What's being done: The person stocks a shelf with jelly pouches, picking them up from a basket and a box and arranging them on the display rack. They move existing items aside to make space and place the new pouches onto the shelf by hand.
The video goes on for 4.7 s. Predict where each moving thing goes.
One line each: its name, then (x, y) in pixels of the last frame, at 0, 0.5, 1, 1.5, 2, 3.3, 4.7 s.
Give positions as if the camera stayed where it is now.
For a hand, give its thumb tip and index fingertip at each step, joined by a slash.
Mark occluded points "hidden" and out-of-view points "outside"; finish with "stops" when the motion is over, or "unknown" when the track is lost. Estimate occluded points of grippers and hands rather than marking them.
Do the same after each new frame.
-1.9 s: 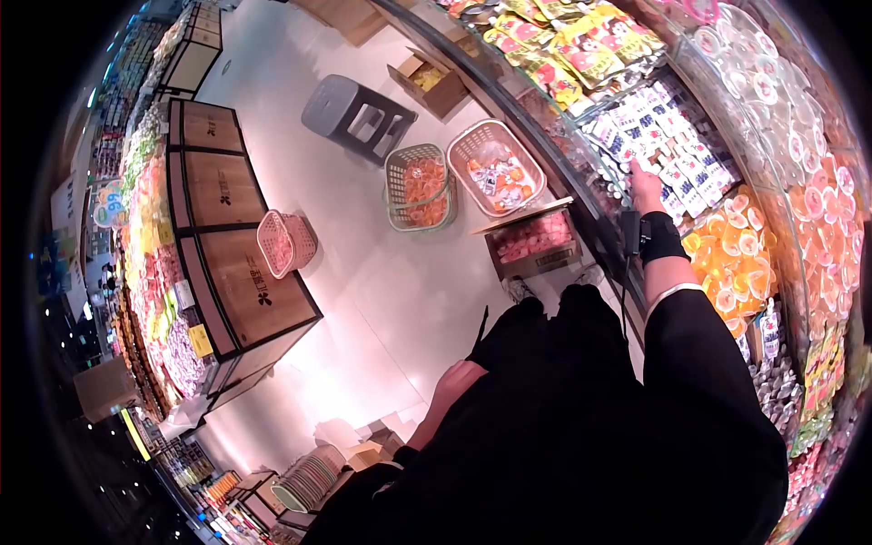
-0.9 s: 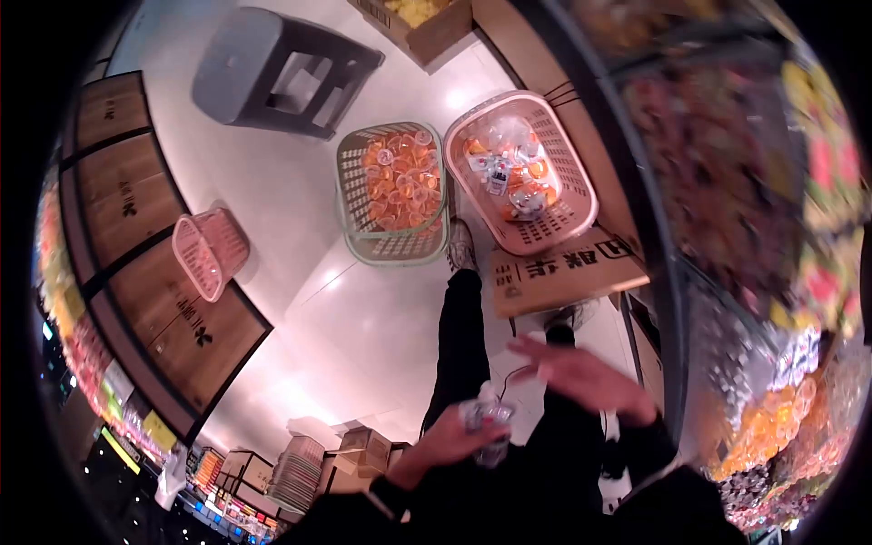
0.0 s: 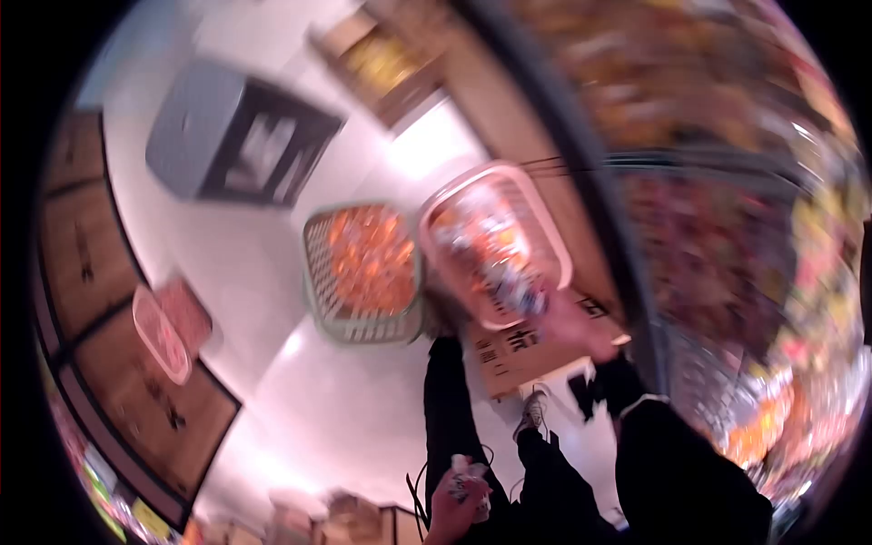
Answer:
white and purple jelly pouch: (469, 490) outside (706, 531) (719, 498) (711, 481) (713, 479) (713, 471)
white and purple jelly pouch: (519, 292) outside (713, 522) (711, 507) (707, 486) (707, 487) (706, 478)
left hand: (486, 490)/(481, 473) (651, 544)/(646, 530) (707, 537)/(711, 523) (717, 513)/(725, 500) (712, 490)/(717, 481) (706, 488)/(708, 482) (709, 477)/(712, 469)
right hand: (520, 317)/(521, 294) outside (710, 533)/(711, 525) (716, 502)/(711, 501) (708, 486)/(707, 483) (707, 495)/(707, 486) (701, 485)/(709, 474)

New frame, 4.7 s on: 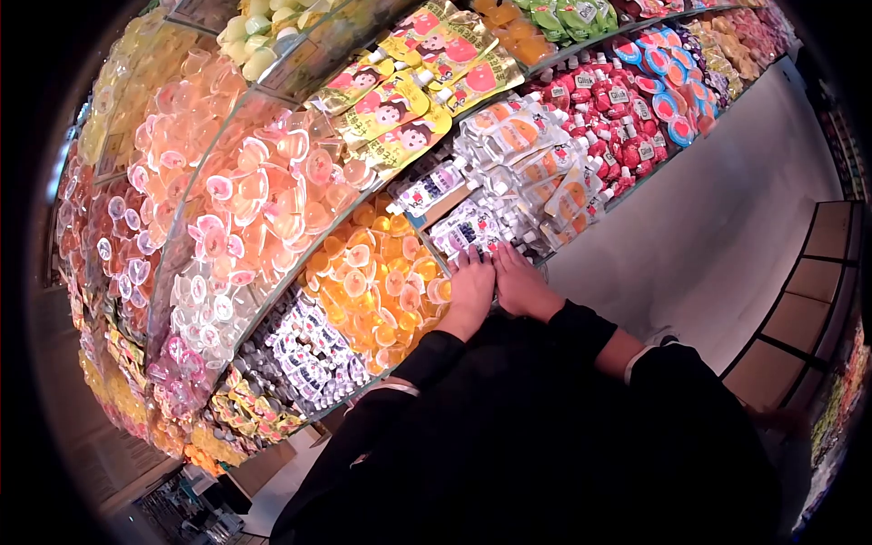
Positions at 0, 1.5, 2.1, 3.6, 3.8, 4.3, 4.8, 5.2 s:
white and purple jelly pouch: hidden hidden hidden (435, 320) (501, 326) (459, 266) (475, 247) (484, 247)
small bunch of white and purple jelly pouches: hidden (307, 375) (313, 356) (387, 359) (394, 354) (430, 317) (421, 271) (445, 258)
left hand: (485, 268)/(484, 252) (369, 415)/(368, 409) (412, 456)/(409, 450) (417, 370)/(412, 343) (416, 372)/(409, 341) (449, 351)/(450, 305) (442, 295)/(433, 264) (461, 266)/(460, 252)
right hand: (499, 281)/(497, 249) (341, 382)/(330, 378) (335, 351)/(300, 342) (424, 339)/(424, 297) (487, 322)/(486, 305) (458, 241)/(431, 247) (479, 249)/(477, 251) (490, 250)/(491, 239)

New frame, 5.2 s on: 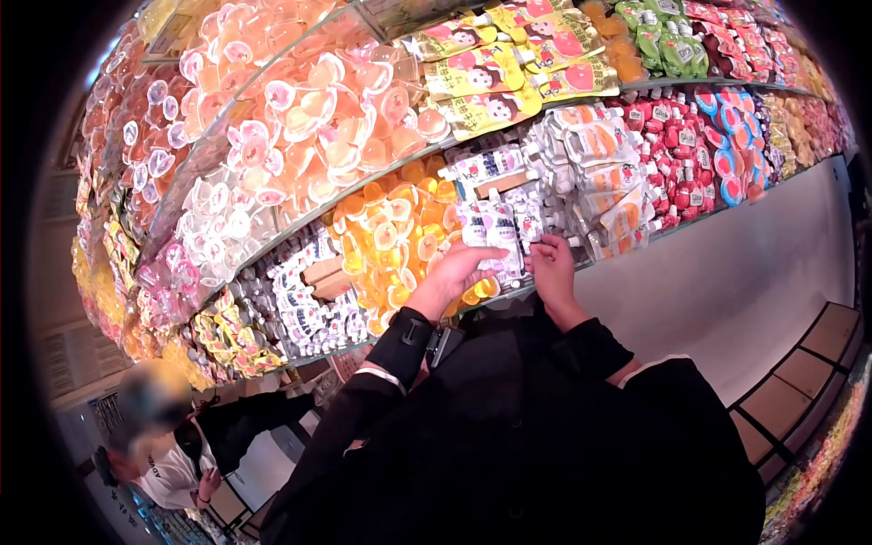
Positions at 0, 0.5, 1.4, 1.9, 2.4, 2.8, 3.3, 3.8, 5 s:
white and purple jelly pouch: (526, 238) (502, 245) hidden hidden hidden hidden hidden hidden hidden
small bunch of white and purple jelly pouches: (490, 237) (438, 237) (476, 234) (511, 223) (509, 213) (510, 219) (503, 218) stops
left hand: (502, 250)/(503, 236) (453, 259)/(452, 240) (486, 255)/(476, 234) (494, 248)/(505, 219) (495, 231)/(498, 204) (493, 227)/(494, 215) (484, 218)/(486, 200) (501, 224)/(495, 193) (494, 226)/(489, 212)
right hand: (532, 243)/(534, 233) (515, 222)/(507, 217) (498, 215)/(492, 217) (534, 222)/(528, 218) (522, 230)/(524, 202) (521, 235)/(517, 201) (526, 221)/(529, 196) (518, 236)/(515, 208) (513, 256)/(510, 218)

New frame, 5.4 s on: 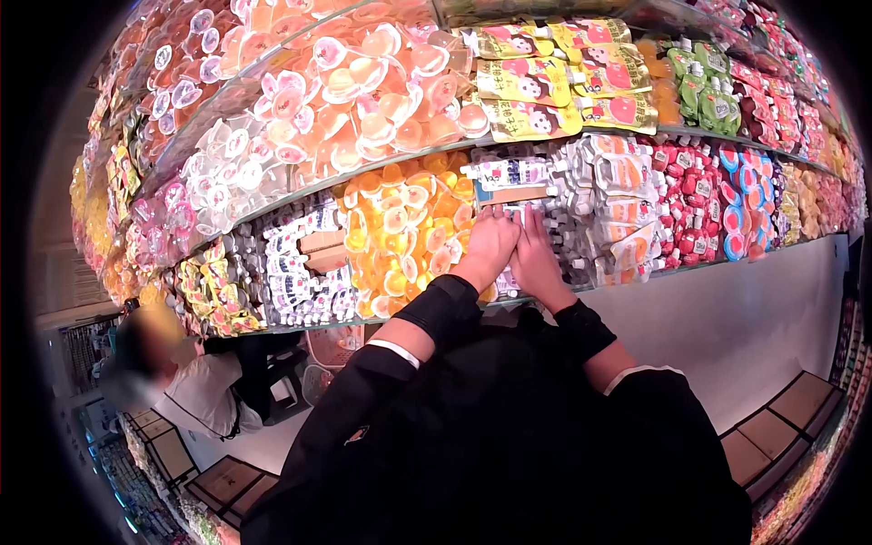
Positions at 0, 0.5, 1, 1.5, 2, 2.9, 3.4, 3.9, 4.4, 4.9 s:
bunch of white and purple jelly pouches: hidden hidden hidden hidden hidden (338, 290) (334, 295) (325, 285) (336, 365) (427, 408)
left hand: (506, 227)/(502, 217) (501, 234)/(499, 216) (499, 281)/(496, 258) (417, 421)/(417, 413) (390, 432)/(394, 430) (398, 446)/(398, 440) (397, 444)/(398, 439) (368, 422)/(372, 416) (312, 372)/(320, 347) (406, 408)/(407, 393)
right hand: (515, 247)/(520, 211) (517, 250)/(520, 210) (509, 246)/(498, 214) (491, 245)/(487, 216) (395, 287)/(381, 267) (345, 308)/(342, 280) (342, 301)/(334, 284) (310, 274)/(303, 252) (330, 356)/(326, 332) (390, 388)/(393, 386)

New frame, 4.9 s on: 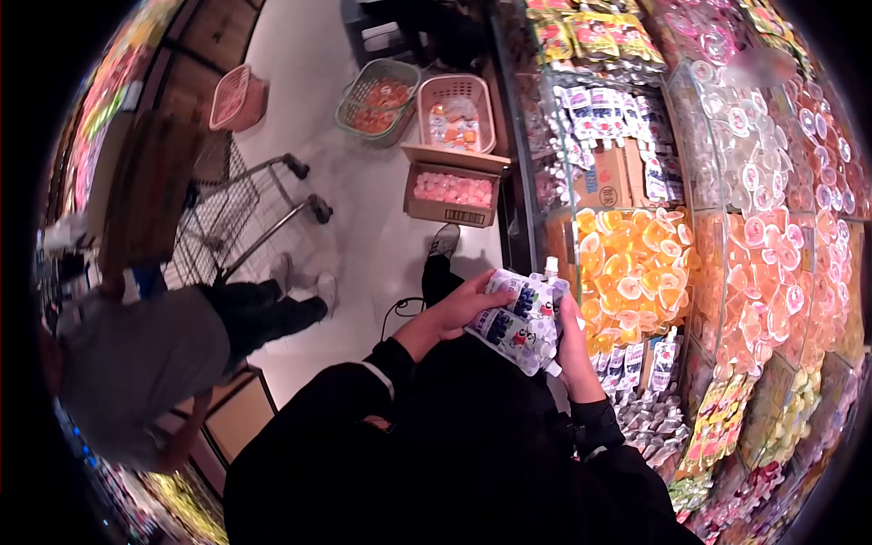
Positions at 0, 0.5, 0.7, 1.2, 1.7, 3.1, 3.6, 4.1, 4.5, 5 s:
bunch of white and purple jelly pouches: (516, 323) (443, 403) (407, 406) (320, 391) (320, 382) (583, 428) (638, 384) (628, 390) stops
white and purple jelly pouch: (550, 290) (460, 368) (427, 379) (383, 395) (419, 414) (619, 406) (661, 387) (657, 373) (653, 376) (642, 363)
left hand: (514, 295)/(518, 285) (423, 378)/(435, 360) (385, 383)/(399, 368) (288, 369)/(311, 367) (296, 360)/(318, 362) (614, 402)/(614, 401) (674, 373)/(668, 348) (663, 377)/(650, 369) (661, 378)/(647, 357) (659, 376)/(652, 359)
right hand: (562, 294)/(542, 280) (466, 360)/(453, 356) (422, 371)/(414, 365) (375, 383)/(368, 363) (416, 390)/(411, 385) (632, 411)/(628, 400) (673, 388)/(665, 378) (657, 385)/(654, 384) (646, 392)/(641, 388) (640, 358)/(640, 358)

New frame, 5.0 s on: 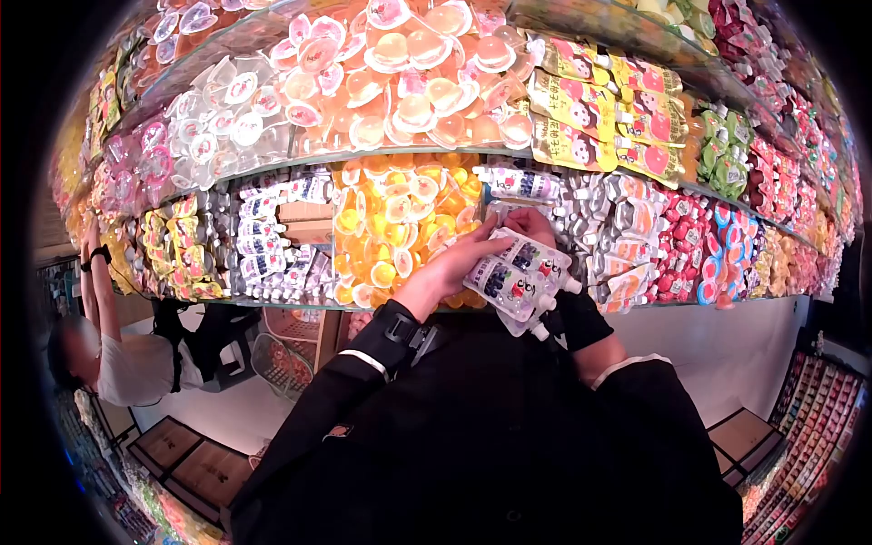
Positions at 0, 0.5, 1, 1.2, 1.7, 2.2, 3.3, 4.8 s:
bunch of white and purple jelly pouches: (518, 278) (518, 268) (479, 289) (484, 288) (502, 226) (476, 268) (356, 356) (487, 352)
white and purple jelly pouch: (514, 213) (501, 210) (498, 216) (524, 221) (536, 216) hidden hidden (463, 216)
left hand: (507, 237)/(500, 217) (502, 230)/(502, 214) (457, 241)/(468, 219) (465, 242)/(477, 226) (491, 188)/(504, 185) (436, 233)/(443, 222) (307, 349)/(318, 307) (477, 317)/(505, 310)
right hand: (505, 218)/(508, 213) (511, 198)/(509, 185) (516, 191)/(517, 175) (533, 204)/(547, 200) (531, 199)/(528, 191) (524, 256)/(516, 227) (504, 204)/(502, 181) (483, 188)/(464, 176)

